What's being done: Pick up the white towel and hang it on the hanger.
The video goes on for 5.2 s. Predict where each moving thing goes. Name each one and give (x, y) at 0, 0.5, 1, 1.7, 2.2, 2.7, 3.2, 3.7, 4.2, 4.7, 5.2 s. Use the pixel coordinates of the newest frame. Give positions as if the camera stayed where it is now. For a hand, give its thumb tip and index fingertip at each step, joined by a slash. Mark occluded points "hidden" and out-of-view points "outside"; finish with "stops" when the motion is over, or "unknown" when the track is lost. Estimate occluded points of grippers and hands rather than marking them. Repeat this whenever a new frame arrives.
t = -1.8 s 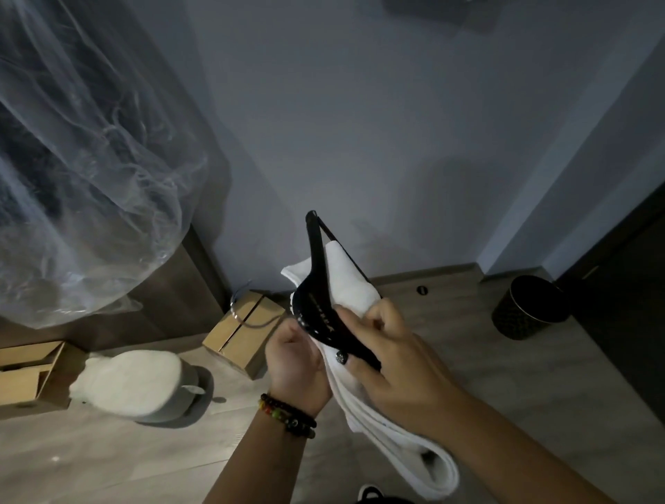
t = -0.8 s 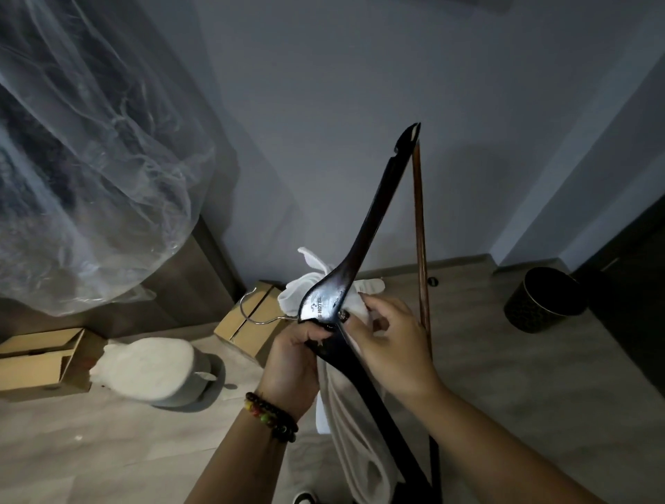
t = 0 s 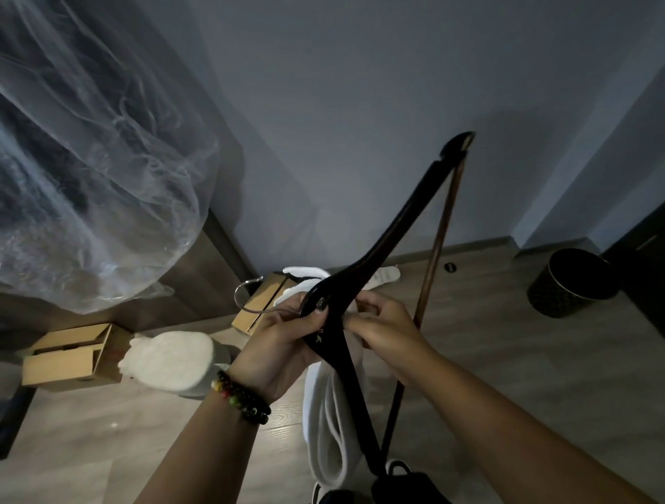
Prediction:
white towel: (328, 400) (349, 413) (363, 348) (396, 310) (408, 335) (364, 331) (368, 366) (400, 330) (355, 300) (365, 202) (323, 217)
black wooden hanger: (328, 310) (313, 325) (298, 305) (306, 290) (287, 257) (301, 239) (315, 255) (294, 245) (344, 199) (326, 66) (277, 73)
left hand: (333, 312)/(341, 296) (315, 318)/(326, 315) (316, 308)/(313, 306) (321, 301)/(313, 306) (300, 266)/(294, 268) (312, 253)/(323, 225) (318, 268)/(333, 243) (310, 261)/(315, 231) (346, 214)/(356, 205) (333, 79)/(330, 81) (284, 86)/(285, 85)
right hand: (330, 319)/(331, 300) (342, 326)/(336, 313) (358, 274)/(364, 284) (453, 205)/(451, 231) (511, 266)/(495, 279) (433, 273)/(441, 257) (358, 276)/(371, 284) (427, 237)/(428, 242) (412, 236)/(437, 233) (334, 268)/(335, 255) (336, 272)/(336, 273)

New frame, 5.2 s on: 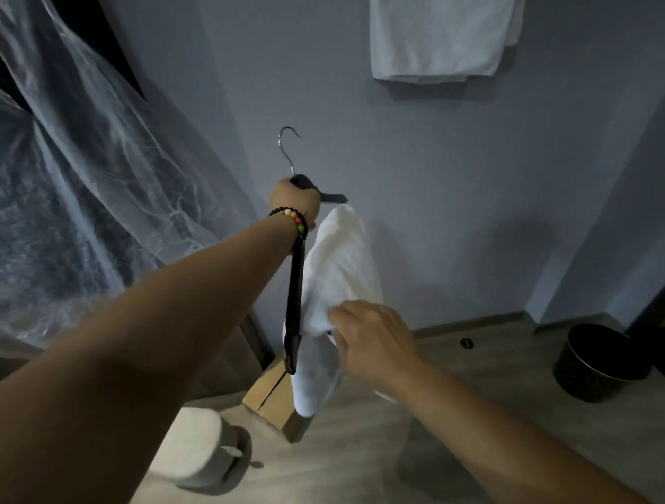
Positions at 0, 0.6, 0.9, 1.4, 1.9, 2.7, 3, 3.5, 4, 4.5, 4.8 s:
white towel: (335, 291) (325, 306) (324, 315) (346, 295) (327, 285) (276, 251) (276, 213) (302, 222) (289, 215) (283, 210) (265, 205)
black wooden hanger: (302, 185) (309, 174) (307, 171) (286, 162) (328, 146) (243, 41) outside outside outside outside outside
left hand: (307, 194)/(308, 192) (324, 187)/(325, 182) (322, 186)/(326, 179) (304, 174)/(300, 173) (343, 162)/(331, 158) (231, 248)/(211, 277) (206, 233)/(234, 263) (221, 220)/(232, 233) (191, 242)/(204, 242) (180, 240)/(195, 238) (154, 238)/(175, 245)
right hand: (346, 338)/(345, 337) (394, 236)/(407, 236) (401, 232)/(408, 254) (428, 205)/(446, 229) (369, 205)/(382, 168) (259, 67)/(300, 100) (246, 17)/(284, 49) (289, 13)/(307, 41) (309, 27)/(321, 51) (326, 21)/(331, 36) (314, 21)/(316, 37)

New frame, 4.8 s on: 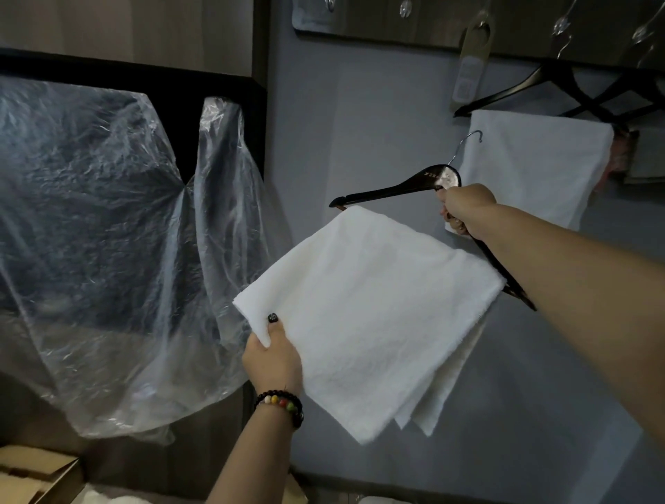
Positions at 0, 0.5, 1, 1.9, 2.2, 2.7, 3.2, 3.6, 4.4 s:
white towel: (369, 317) (367, 312) (373, 308) (403, 281) (407, 290) (415, 280) (421, 292) (407, 284) (419, 311)
black wooden hanger: (439, 178) (443, 171) (419, 133) (482, 106) (475, 116) (452, 82) (491, 107) (485, 101) (417, 151)
left hand: (271, 316)/(284, 327) (267, 319)/(272, 323) (298, 351)/(310, 365) (331, 324)/(337, 336) (340, 335)/(345, 343) (305, 309)/(318, 310) (273, 321)/(276, 326) (338, 336)/(359, 335) (313, 283)/(301, 277)
right hand: (442, 199)/(445, 211) (444, 190)/(449, 197) (421, 156)/(429, 173) (477, 130)/(486, 139) (473, 142)/(478, 148) (457, 97)/(473, 130) (492, 122)/(507, 150) (481, 119)/(489, 149) (424, 161)/(441, 192)

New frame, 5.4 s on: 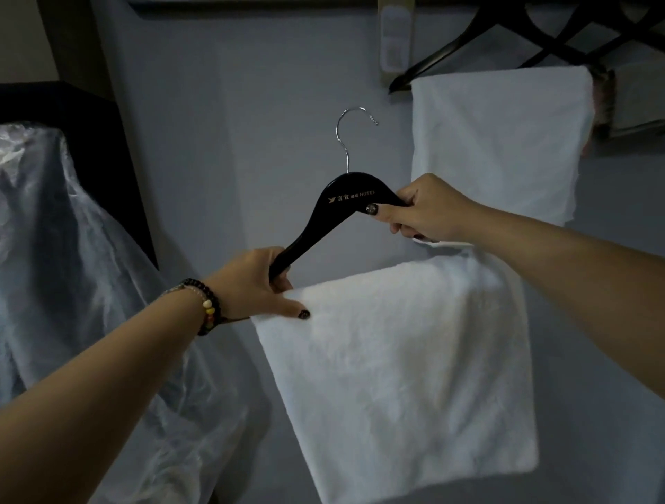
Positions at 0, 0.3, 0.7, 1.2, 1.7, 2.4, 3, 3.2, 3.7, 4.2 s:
white towel: (405, 374) (357, 316) (310, 306) (288, 297) (282, 194) (286, 149) (239, 146) (276, 145) (313, 157) (313, 173)
black wooden hanger: (351, 194) (334, 174) (291, 165) (278, 166) (257, 61) outside outside outside (289, 15) (286, 18)
left hand: (307, 315)/(280, 281) (285, 274)/(267, 248) (263, 181)/(252, 210) (249, 181)/(239, 210) (228, 86)/(222, 109) (225, 13)/(215, 24) outside/(160, 5) outside/(201, 9) (261, 35)/(250, 46) (263, 72)/(242, 41)
right hand: (366, 207)/(395, 231) (346, 187)/(368, 207) (305, 175)/(320, 163) (306, 240)/(337, 233) (290, 138)/(327, 147) (283, 68)/(316, 74) (269, 31)/(288, 47) (301, 28)/(317, 45) (340, 56)/(351, 68) (349, 80)/(358, 55)

